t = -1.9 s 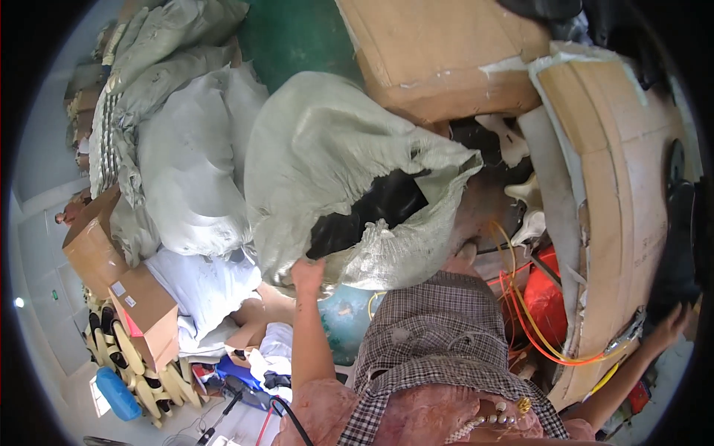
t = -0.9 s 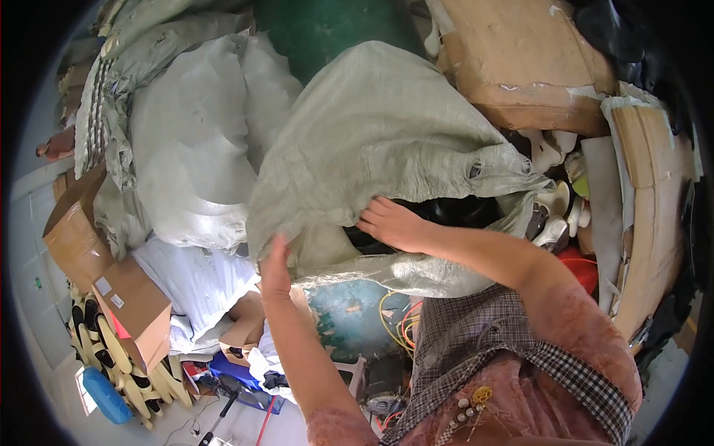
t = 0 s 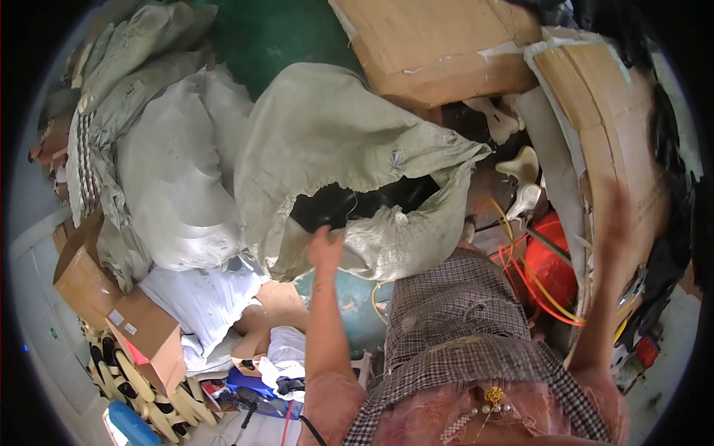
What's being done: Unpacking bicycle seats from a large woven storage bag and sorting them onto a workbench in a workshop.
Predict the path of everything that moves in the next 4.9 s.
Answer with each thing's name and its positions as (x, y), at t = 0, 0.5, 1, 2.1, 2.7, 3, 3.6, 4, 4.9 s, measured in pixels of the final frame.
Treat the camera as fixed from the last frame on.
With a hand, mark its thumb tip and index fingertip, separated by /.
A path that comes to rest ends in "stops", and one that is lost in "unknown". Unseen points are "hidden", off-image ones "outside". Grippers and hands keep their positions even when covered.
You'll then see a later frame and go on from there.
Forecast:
pale green woven sack: (340, 173) (340, 171) (359, 158) (624, 246) (624, 246) (405, 136) (362, 136) (368, 141) (454, 182)
stack of black seat shells: hidden hidden (388, 224) (513, 240) hidden hidden hidden hidden hidden
left hand: (339, 235)/(327, 227) (348, 274)/(349, 273) (383, 251)/(383, 252) (514, 325)/(534, 290) (454, 165)/(458, 146) (356, 186)/(354, 178) (144, 93)/(158, 81) (146, 75)/(147, 93) (429, 205)/(415, 193)
right hand: (609, 202)/(610, 180) (431, 207)/(450, 181) (439, 225)/(447, 218) (493, 272)/(487, 263) (663, 251)/(662, 243) (431, 161)/(428, 156) (436, 158)/(432, 159) (440, 163)/(435, 164) (380, 201)/(380, 179)

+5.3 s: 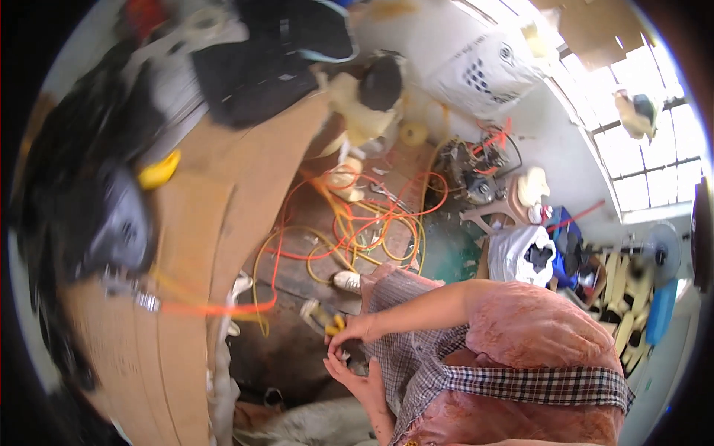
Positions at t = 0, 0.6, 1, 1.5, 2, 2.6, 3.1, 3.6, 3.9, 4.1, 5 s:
black bicycle seat shell: hidden hidden hidden hidden (343, 432) (352, 434) outside hidden hidden hidden hidden
black bicycle seat shell: hidden hidden hidden hidden hidden hidden hidden outside outside (385, 445) outside
left hand: (369, 363)/(329, 356) (341, 353)/(325, 350) (344, 398)/(331, 397) outside (347, 442)/(349, 438) (408, 443)/(397, 445) outside outside (361, 431)/(369, 432) (385, 422)/(392, 431) outside
right hand: (335, 343)/(332, 342) (409, 155)/(409, 159) (371, 215)/(368, 216) outside (328, 443)/(318, 440) (345, 437)/(340, 429) outside unknown

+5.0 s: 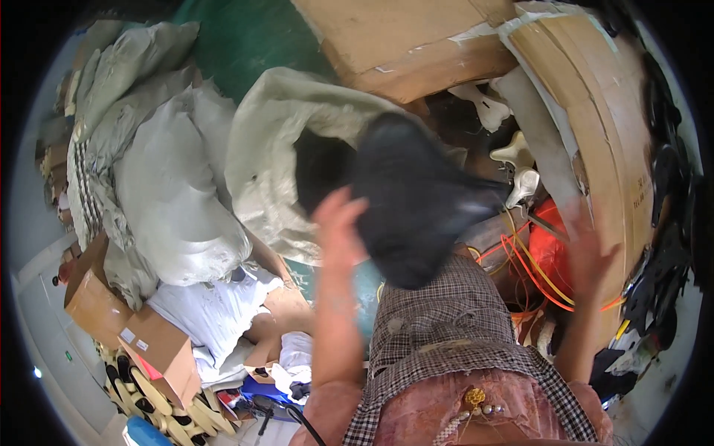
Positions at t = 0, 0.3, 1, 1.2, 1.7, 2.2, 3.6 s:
black bicycle seat shell: (415, 201) (494, 189) hidden hidden hidden hidden hidden
black bicycle seat shell: hidden hidden (344, 218) (342, 236) (352, 212) (655, 160) (655, 160)
left hand: (352, 206)/(356, 188) (462, 165)/(472, 150) (332, 225)/(313, 217) (325, 232)/(312, 221) (383, 277)/(363, 241) (545, 210)/(556, 194) (440, 270)/(403, 236)
right hand: (628, 242)/(611, 203) (552, 223)/(556, 199) (357, 218)/(362, 222) (334, 228)/(340, 232) (377, 271)/(369, 242) (603, 204)/(595, 179) (461, 216)/(453, 182)

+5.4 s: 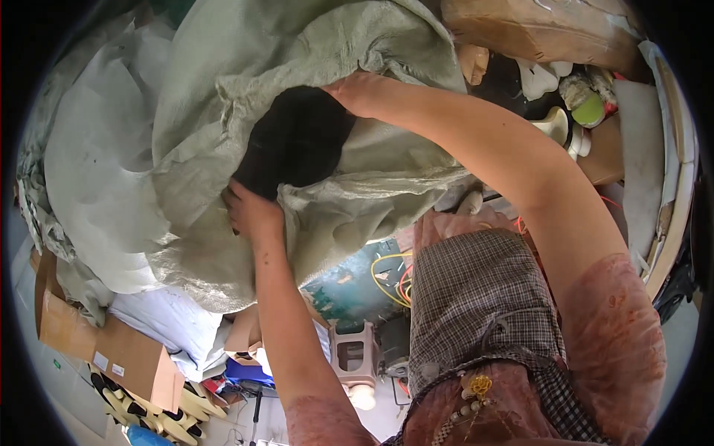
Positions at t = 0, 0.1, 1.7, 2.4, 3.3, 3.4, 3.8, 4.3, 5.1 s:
pale green woven sack: (301, 156) (301, 156) (587, 264) (337, 129) (302, 140) (307, 136) (309, 146) (310, 159) (320, 145)
stack of black seat shells: hidden hidden hidden hidden (325, 207) (330, 202) (339, 206) (377, 177) (362, 174)
left hand: (272, 190)/(229, 183) (268, 198)/(229, 191) (663, 231)/(670, 218) (286, 211)/(270, 205) (284, 206)/(250, 193) (281, 203)/(246, 197) (296, 203)/(271, 201) (309, 206)/(296, 197) (307, 201)/(299, 193)

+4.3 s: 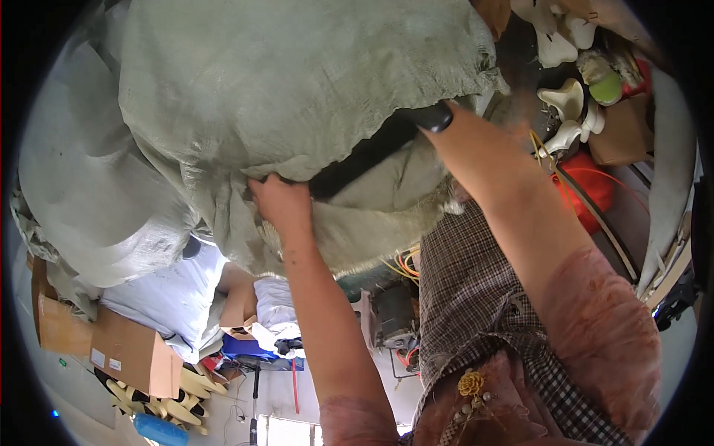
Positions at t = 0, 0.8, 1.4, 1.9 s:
pale green woven sack: (301, 117) (314, 101) (313, 93) (313, 93)
stack of black seat shells: (379, 139) (364, 135) (351, 171) (641, 398)
left hand: (301, 172)/(286, 163) (299, 167)/(289, 158) (327, 213)/(314, 210) outside
right hand: (385, 102)/(383, 102) (364, 88)/(366, 81) (378, 156)/(379, 137) (608, 335)/(626, 301)

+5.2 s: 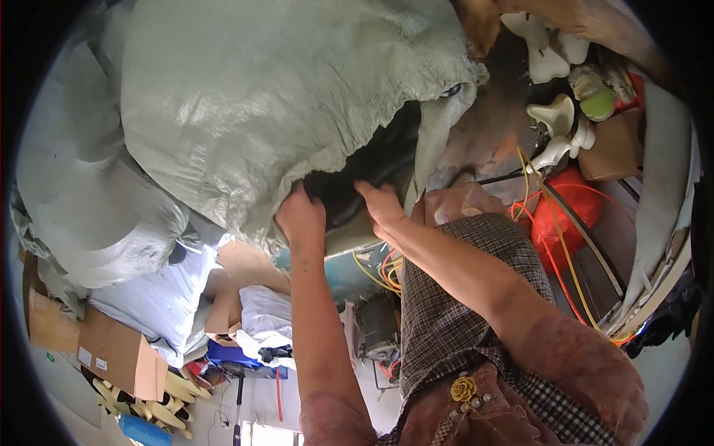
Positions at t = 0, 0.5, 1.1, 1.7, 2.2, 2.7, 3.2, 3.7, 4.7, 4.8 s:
pale green woven sack: (296, 111) (296, 111) (296, 111) (296, 111) (296, 111) (296, 111) (296, 111) (296, 111) (275, 119) (285, 109)
black bicycle seat shell: (329, 195) (313, 219) (245, 155) (235, 132) (244, 158) (283, 338) hidden hidden hidden hidden
black bicycle seat shell: (379, 165) (370, 169) (345, 77) (361, 65) (348, 90) (468, 298) hidden hidden hidden hidden
left hand: (313, 197)/(299, 179) (304, 234)/(285, 230) (271, 207)/(250, 198) (208, 171)/(215, 152) (245, 186)/(243, 165) (339, 388)/(321, 347) unknown
right hand: (357, 180)/(359, 182) (346, 200)/(342, 199) (329, 118)/(334, 114) (402, 44)/(390, 36) (346, 75)/(343, 80) (478, 363)/(462, 327) unknown

